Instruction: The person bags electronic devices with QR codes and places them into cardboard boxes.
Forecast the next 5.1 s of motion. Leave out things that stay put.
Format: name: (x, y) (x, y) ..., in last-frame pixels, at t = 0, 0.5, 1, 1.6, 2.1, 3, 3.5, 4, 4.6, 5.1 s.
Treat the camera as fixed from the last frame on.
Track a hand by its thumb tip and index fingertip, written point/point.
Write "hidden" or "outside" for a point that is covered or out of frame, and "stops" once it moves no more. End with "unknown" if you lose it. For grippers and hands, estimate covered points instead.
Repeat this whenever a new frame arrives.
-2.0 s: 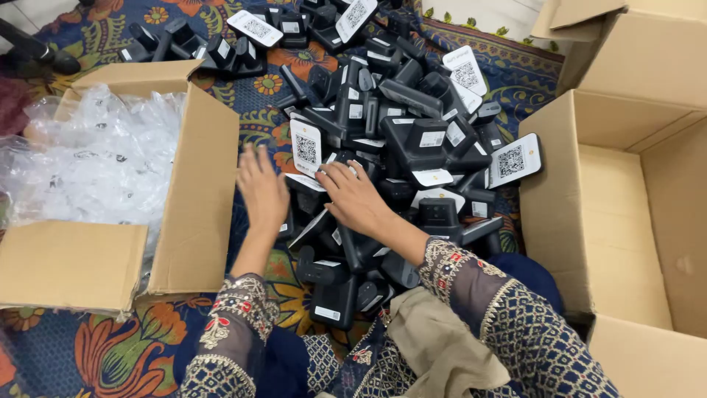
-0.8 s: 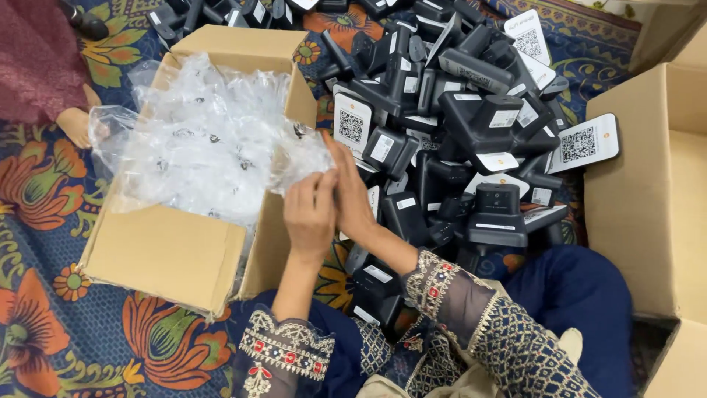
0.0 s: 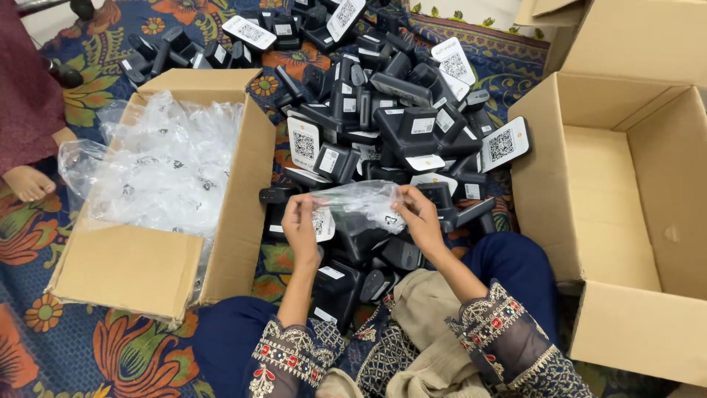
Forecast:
clear plastic bag: (359, 207) (322, 180) (338, 211) (420, 233) (370, 164) (335, 168) (342, 180) (368, 216) (299, 176) (306, 180)
left hand: (311, 199)/(316, 201) (311, 191)/(310, 170) (310, 199)/(322, 186) (389, 223)/(407, 214) (315, 167)/(314, 147) (305, 181)/(302, 156) (302, 180)/(307, 176) (350, 213)/(340, 185) (285, 190)/(286, 188) (309, 194)/(267, 180)
right hand: (393, 204)/(393, 196) (342, 180)/(343, 167) (348, 235)/(354, 209) (468, 258)/(464, 236) (424, 150)/(410, 155) (363, 177)/(363, 147) (384, 144)/(388, 137) (341, 154)/(345, 148) (367, 251)/(376, 224) (352, 243)/(355, 199)

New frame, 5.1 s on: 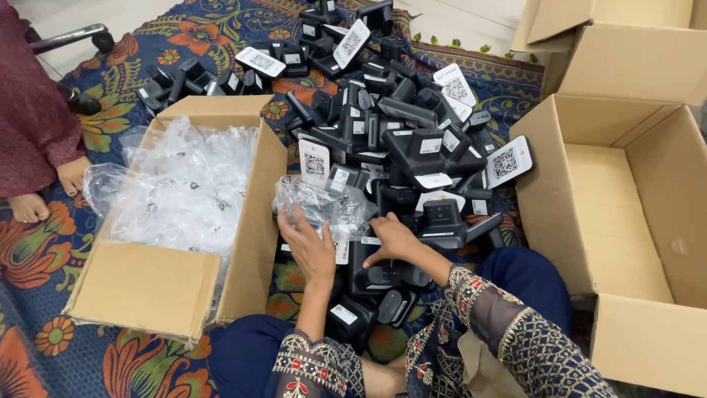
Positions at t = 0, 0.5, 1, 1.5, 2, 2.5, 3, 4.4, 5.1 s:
black QR code device: (372, 260) (393, 263) (395, 210) (372, 243) (367, 228) (365, 220) (369, 201) (357, 213) (364, 231)
clear plastic bag: (325, 207) (329, 221) (318, 228) (313, 233) (300, 228) (310, 199) (360, 171) (359, 205) (362, 221)
left hand: (327, 220)/(286, 206) (346, 225)/(344, 214) (344, 235)/(339, 222) (325, 213)/(326, 213) (328, 215)/(328, 209) (364, 228)/(360, 215) (370, 230)/(360, 213) (333, 223)/(344, 216) (382, 246)/(359, 205)
right hand: (368, 268)/(370, 223) (390, 255)/(405, 240) (408, 209)/(412, 214) (392, 244)/(387, 238) (381, 230)/(384, 226) (382, 223)/(380, 221) (395, 219)/(389, 218) (391, 190)/(392, 193) (362, 215)/(361, 222)

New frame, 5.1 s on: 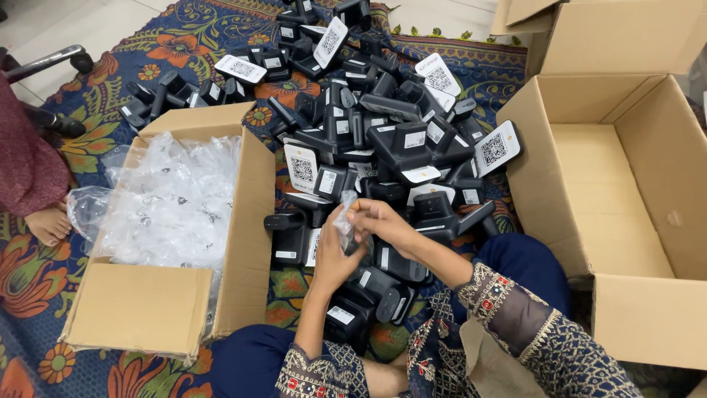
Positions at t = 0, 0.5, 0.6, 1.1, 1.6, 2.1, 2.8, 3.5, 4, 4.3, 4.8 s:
black QR code device: (351, 232) (339, 231) (341, 232) (355, 248) (354, 243) (363, 254) (569, 122) (554, 140) (551, 141) (560, 129) (560, 129)
clear plastic bag: (349, 222) (336, 226) (336, 225) (349, 235) (342, 229) (356, 247) (569, 117) (556, 142) (551, 142) (562, 134) (562, 134)
left hand: (372, 245)/(345, 206) (345, 229)/(326, 212) (356, 236)/(325, 211) (331, 227)/(326, 228) (320, 227)/(314, 225) (349, 240)/(339, 232) (543, 153)/(535, 113) (570, 186)/(570, 162) (585, 175)/(590, 162) (496, 186)/(508, 164) (363, 239)/(364, 223)
right hand: (347, 216)/(347, 223) (346, 220)/(338, 215) (347, 211)/(338, 207) (349, 201)/(345, 191) (355, 251)/(328, 222) (355, 255)/(346, 227) (609, 133)/(591, 129) (544, 165)/(541, 168) (553, 172)/(572, 171) (528, 153)/(530, 147) (379, 254)/(369, 220)

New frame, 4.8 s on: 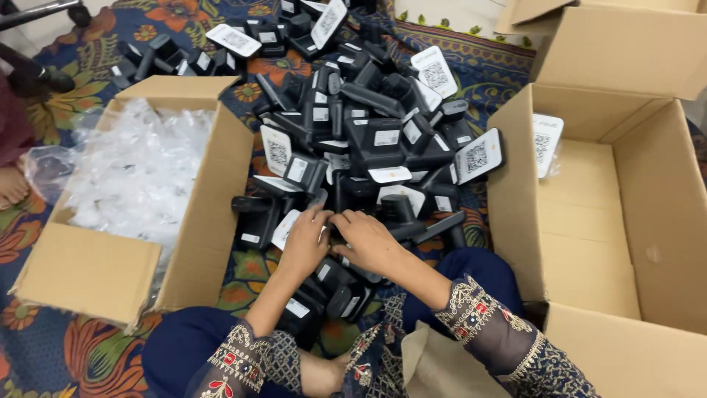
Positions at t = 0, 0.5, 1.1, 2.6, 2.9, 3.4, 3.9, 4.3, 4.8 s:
clear plastic bag: hidden hidden (208, 213) (317, 214) (321, 220) (302, 211) (305, 223) (297, 229) (277, 215)
left hand: (325, 229)/(328, 213) (190, 206)/(178, 189) (205, 212)/(197, 200) (258, 208)/(260, 198) (284, 213)/(281, 210) (259, 212)/(232, 202) (345, 237)/(325, 213) (338, 234)/(315, 226) (300, 217)/(297, 214)
right hand: (335, 248)/(328, 212) (226, 239)/(212, 215) (235, 207)/(233, 164) (339, 215)/(344, 181) (328, 238)/(325, 196) (341, 223)/(361, 172) (351, 244)/(345, 207) (370, 238)/(369, 216) (390, 203)/(381, 210)

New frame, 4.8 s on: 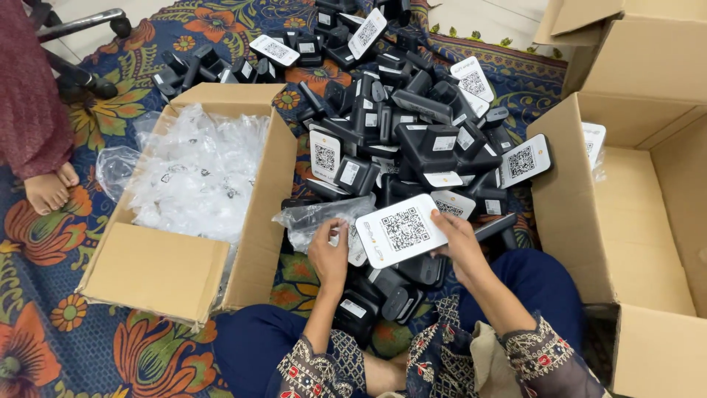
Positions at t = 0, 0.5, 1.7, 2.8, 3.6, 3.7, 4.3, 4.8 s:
black QR code device: (402, 230) (398, 207) (404, 227) (453, 219) (432, 208) (433, 206) (453, 223) (411, 234)
clear plastic bag: (323, 223) (307, 221) (358, 154) (411, 193) (430, 203) (435, 205) (454, 212) (410, 226)
left hand: (346, 225)/(342, 222) (338, 230)/(334, 221) (395, 193)/(394, 187) (423, 178)/(428, 173) (470, 266)/(481, 250) (486, 271)/(493, 259) (395, 178)/(404, 179) (379, 227)/(395, 205)
right hand: (436, 212)/(425, 219) (430, 223)/(416, 220) (424, 240)/(412, 225) (454, 235)/(443, 218) (450, 241)/(443, 223) (440, 244)/(442, 222) (441, 221)/(445, 212) (413, 216)/(411, 207)

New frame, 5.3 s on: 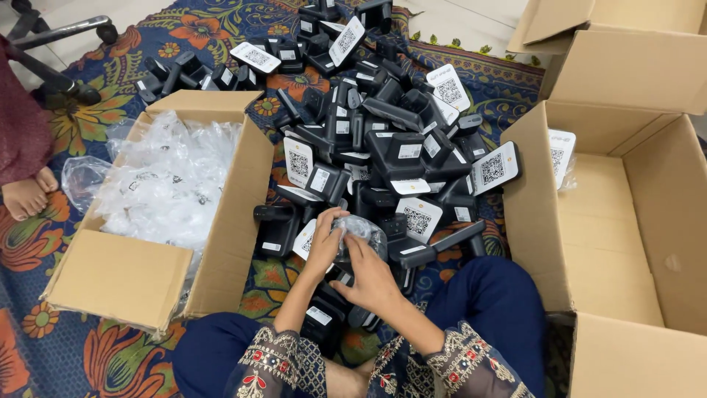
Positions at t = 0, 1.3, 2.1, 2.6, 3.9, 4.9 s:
black QR code device: (358, 243) (642, 183) (603, 167) (590, 161) stops
clear plastic bag: (359, 238) (654, 173) (604, 167) (592, 161) stops
left hand: (339, 231)/(346, 215) (651, 161)/(688, 129) (558, 213)/(562, 192) (486, 172)/(500, 159) (380, 233)/(374, 214) (512, 215)/(524, 193)
right hand: (333, 282)/(349, 234) (625, 192)/(633, 174) (597, 184)/(624, 172) (523, 162)/(535, 138) (392, 236)/(396, 218) (525, 215)/(542, 205)

